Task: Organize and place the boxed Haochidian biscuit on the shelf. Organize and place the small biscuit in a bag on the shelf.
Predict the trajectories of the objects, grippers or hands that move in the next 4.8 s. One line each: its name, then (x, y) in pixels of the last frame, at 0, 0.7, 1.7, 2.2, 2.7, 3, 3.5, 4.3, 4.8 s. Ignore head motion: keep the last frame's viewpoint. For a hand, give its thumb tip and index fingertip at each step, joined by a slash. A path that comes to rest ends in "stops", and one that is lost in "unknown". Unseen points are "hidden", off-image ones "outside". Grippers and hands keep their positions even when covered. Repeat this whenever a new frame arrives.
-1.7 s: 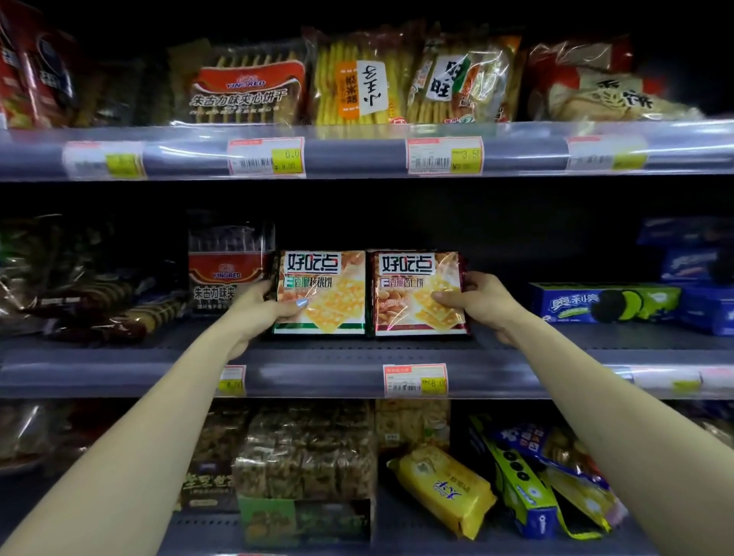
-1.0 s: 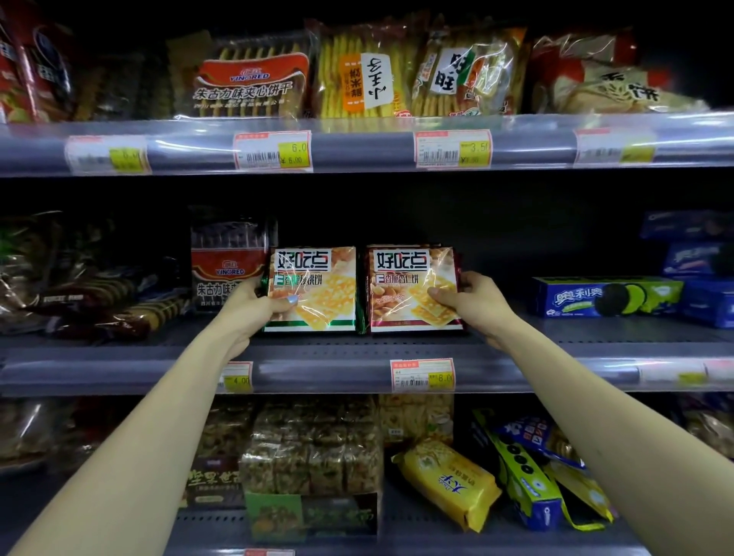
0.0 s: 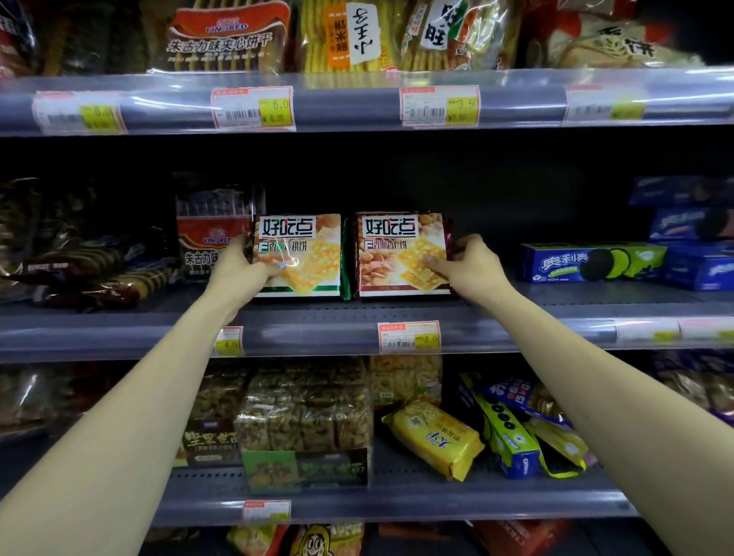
blue bag of small round biscuits: (529, 399) (529, 399) (539, 399) (548, 400) (539, 411) (537, 409) (541, 424) (554, 431) (556, 431)
blue bag of small round biscuits: hidden hidden (595, 378) (595, 378) (595, 378) (582, 380) (608, 384) (642, 418) (638, 416)
left hand: (281, 268)/(266, 242) (435, 361)/(436, 335) (549, 447)/(514, 417) (572, 397)/(576, 410) (559, 409)/(535, 401) (556, 408)/(536, 394) (562, 422)/(536, 406) (577, 431)/(545, 414) (579, 431)/(548, 414)
right hand: (424, 255)/(454, 244) (559, 347)/(560, 349) (568, 428)/(569, 407) (578, 422)/(581, 416) (628, 391)/(622, 397) (602, 359)/(604, 370) (628, 394)/(626, 383) (661, 469)/(677, 465) (679, 447)/(686, 457)

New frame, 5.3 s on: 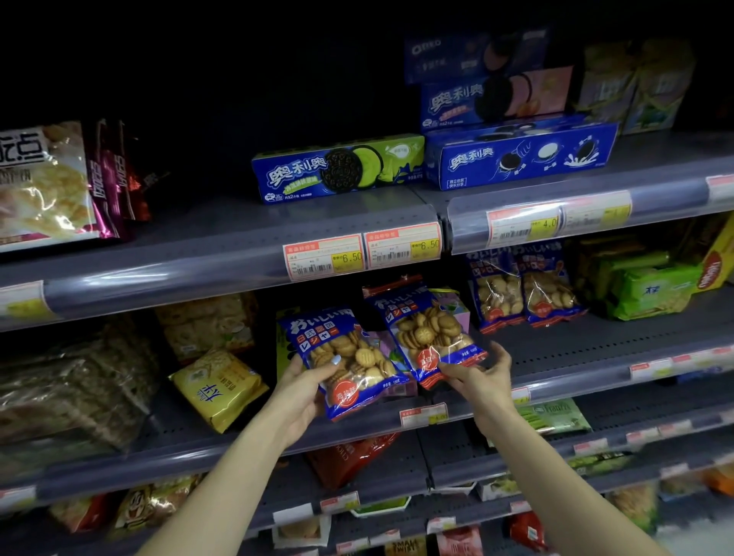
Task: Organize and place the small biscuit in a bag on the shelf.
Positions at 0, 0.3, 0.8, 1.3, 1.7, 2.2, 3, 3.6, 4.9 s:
blue bag of small round biscuits: (345, 360) (344, 361) (350, 357) (359, 358) (362, 358) (372, 342) (518, 310) (525, 299) (522, 301)
blue bag of small round biscuits: (425, 330) (421, 330) (424, 330) (433, 336) (439, 334) (452, 328) (583, 304) (564, 295) (572, 291)
left hand: (343, 364)/(329, 346) (343, 364)/(330, 346) (347, 365)/(333, 344) (355, 366)/(340, 344) (358, 367)/(344, 340) (362, 348)/(357, 321) (503, 320)/(487, 297) (510, 309)/(498, 283) (507, 302)/(491, 280)
right hand: (439, 367)/(479, 340) (457, 339)/(468, 346) (440, 340)/(443, 336) (444, 356)/(442, 333) (450, 357)/(448, 331) (463, 352)/(462, 325) (596, 324)/(585, 293) (577, 307)/(570, 283) (555, 312)/(583, 263)

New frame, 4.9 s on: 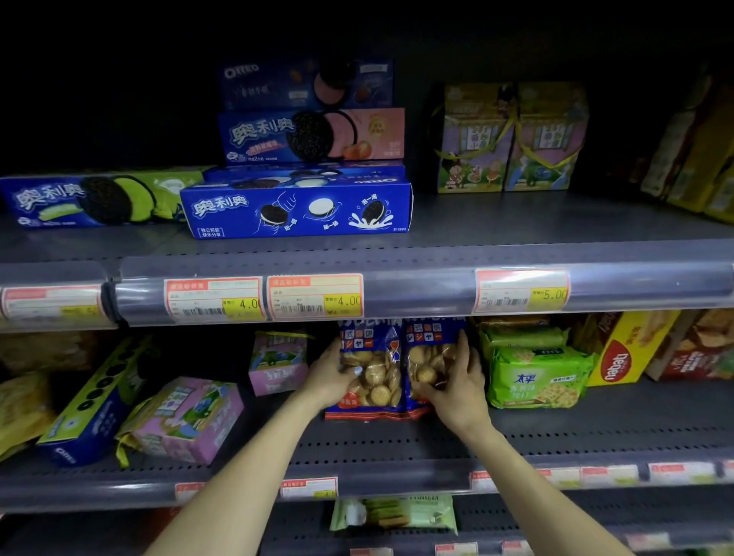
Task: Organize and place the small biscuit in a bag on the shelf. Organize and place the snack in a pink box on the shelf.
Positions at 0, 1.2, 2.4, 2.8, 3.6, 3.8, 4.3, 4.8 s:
blue bag of small round biscuits: (368, 369) (362, 373) (265, 377) stops
pink house-shaped snack box: (186, 420) (186, 420) (203, 414) (209, 412) (220, 407) (225, 405) (233, 389) (228, 386)
pink house-shaped snack box: (279, 362) (279, 362) (259, 364) (265, 358) (264, 391) (261, 390) (267, 383) (263, 393)
left hand: (362, 365)/(358, 336) (357, 388)/(330, 342) (170, 413)/(138, 384) (186, 421)/(152, 380) (194, 413)/(184, 379) (198, 414)/(188, 376) (195, 422)/(193, 382) (176, 422)/(175, 370)
right hand: (415, 385)/(462, 332) (406, 392)/(453, 350) (248, 364)/(302, 339) (247, 370)/(307, 342) (247, 396)/(300, 387) (247, 403)/(296, 380) (260, 428)/(299, 378) (255, 434)/(297, 383)

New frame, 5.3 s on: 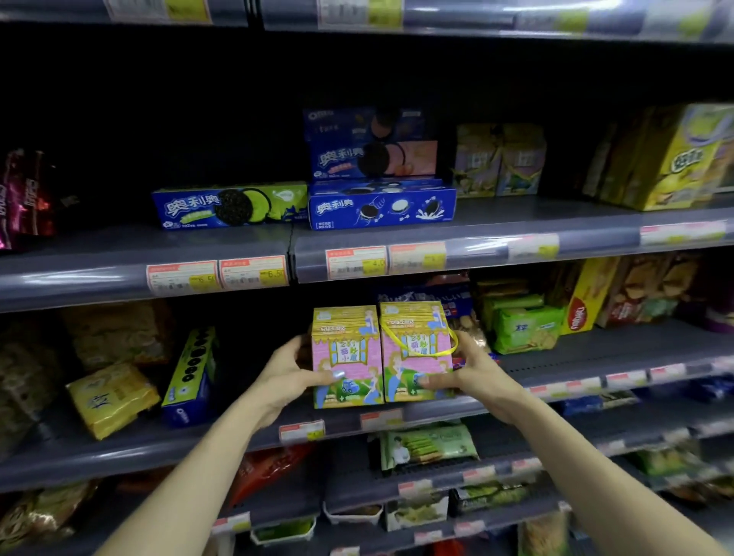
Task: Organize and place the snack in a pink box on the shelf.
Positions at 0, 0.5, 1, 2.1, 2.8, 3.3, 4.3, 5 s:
pink house-shaped snack box: (347, 357) (429, 361) (492, 288) (506, 154) (508, 169) (497, 167) (480, 168) (479, 168)
pink house-shaped snack box: (416, 351) (516, 356) (598, 286) (583, 151) (565, 168) (552, 163) (535, 164) (536, 164)
left hand: (340, 378)/(328, 344) (425, 389)/(398, 342) (496, 312)/(457, 263) (505, 172)/(479, 138) (515, 181)/(495, 150) (500, 178)/(487, 155) (486, 179)/(467, 158) (489, 185)/(467, 165)
right hand: (420, 384)/(431, 344) (525, 398)/(525, 342) (613, 337)/(595, 274) (579, 188)/(587, 151) (563, 186)/(567, 156) (545, 183)/(548, 157) (532, 181)/(527, 159) (534, 180)/(529, 161)

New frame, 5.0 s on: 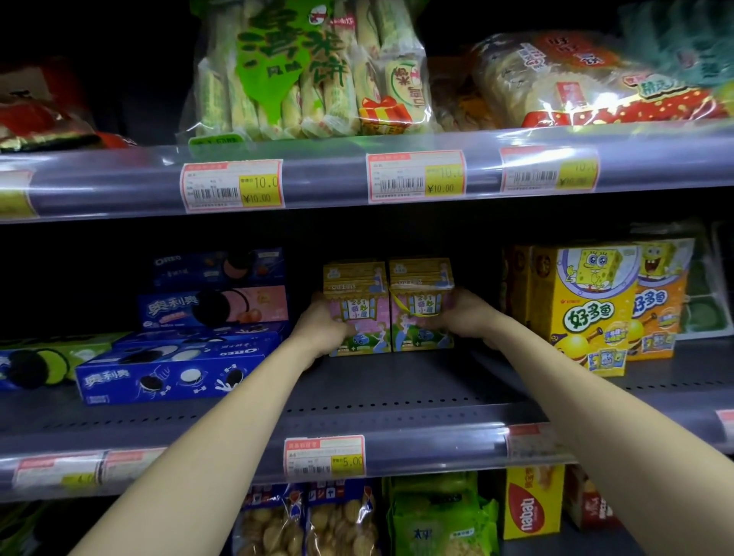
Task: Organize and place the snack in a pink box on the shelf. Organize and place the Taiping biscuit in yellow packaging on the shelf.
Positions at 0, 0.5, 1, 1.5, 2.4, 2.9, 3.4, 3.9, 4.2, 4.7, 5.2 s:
green and blue Oreo box: outside outside outside outside outside outside outside outside (11, 552) outside outside
left hand: (359, 330)/(343, 303) (354, 328)/(340, 307) (322, 349)/(323, 336) (103, 501)/(115, 482) outside outside outside outside outside outside outside
right hand: (414, 326)/(418, 299) (415, 332)/(428, 307) (375, 343)/(381, 325) (147, 493)/(142, 465) outside outside/(7, 550) outside outside outside outside outside

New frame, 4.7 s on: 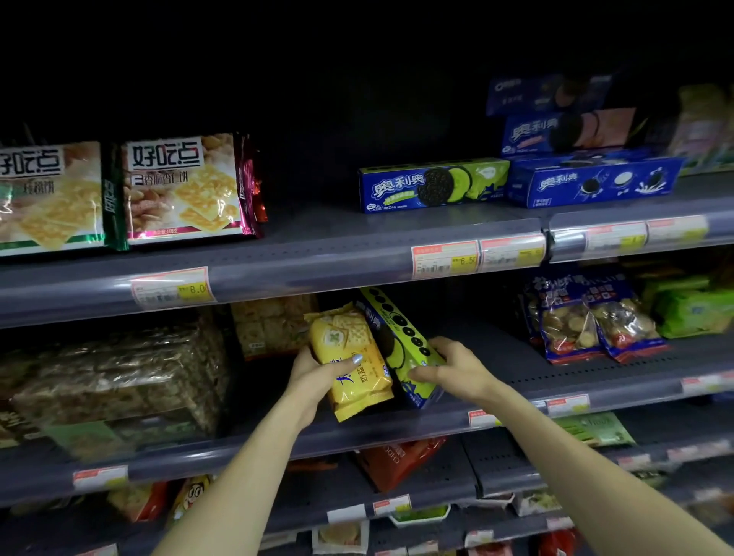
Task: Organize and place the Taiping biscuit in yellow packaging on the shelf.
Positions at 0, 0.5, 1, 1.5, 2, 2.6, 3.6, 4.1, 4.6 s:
yellow Taiping biscuit pack: (349, 360) (382, 367) (411, 384) (423, 363) (397, 287) (401, 288) (405, 287) (404, 290) (501, 333)
green and blue Oreo box: (400, 346) (470, 342) (513, 340) (505, 217) (466, 173) (441, 194) (439, 193) (438, 191) (473, 183)
left hand: (362, 361)/(340, 346) (397, 367)/(373, 347) (434, 379)/(404, 355) (439, 375)/(436, 326) (411, 293)/(405, 208) (399, 287)/(411, 231) (406, 284)/(415, 238) (408, 292)/(408, 223) (516, 343)/(522, 282)
right hand: (404, 374)/(416, 353) (510, 370)/(493, 352) (588, 348)/(539, 329) (597, 229)/(527, 211) (511, 178)/(493, 157) (485, 189)/(461, 158) (477, 196)/(462, 158) (477, 185)/(469, 153) (555, 304)/(532, 254)

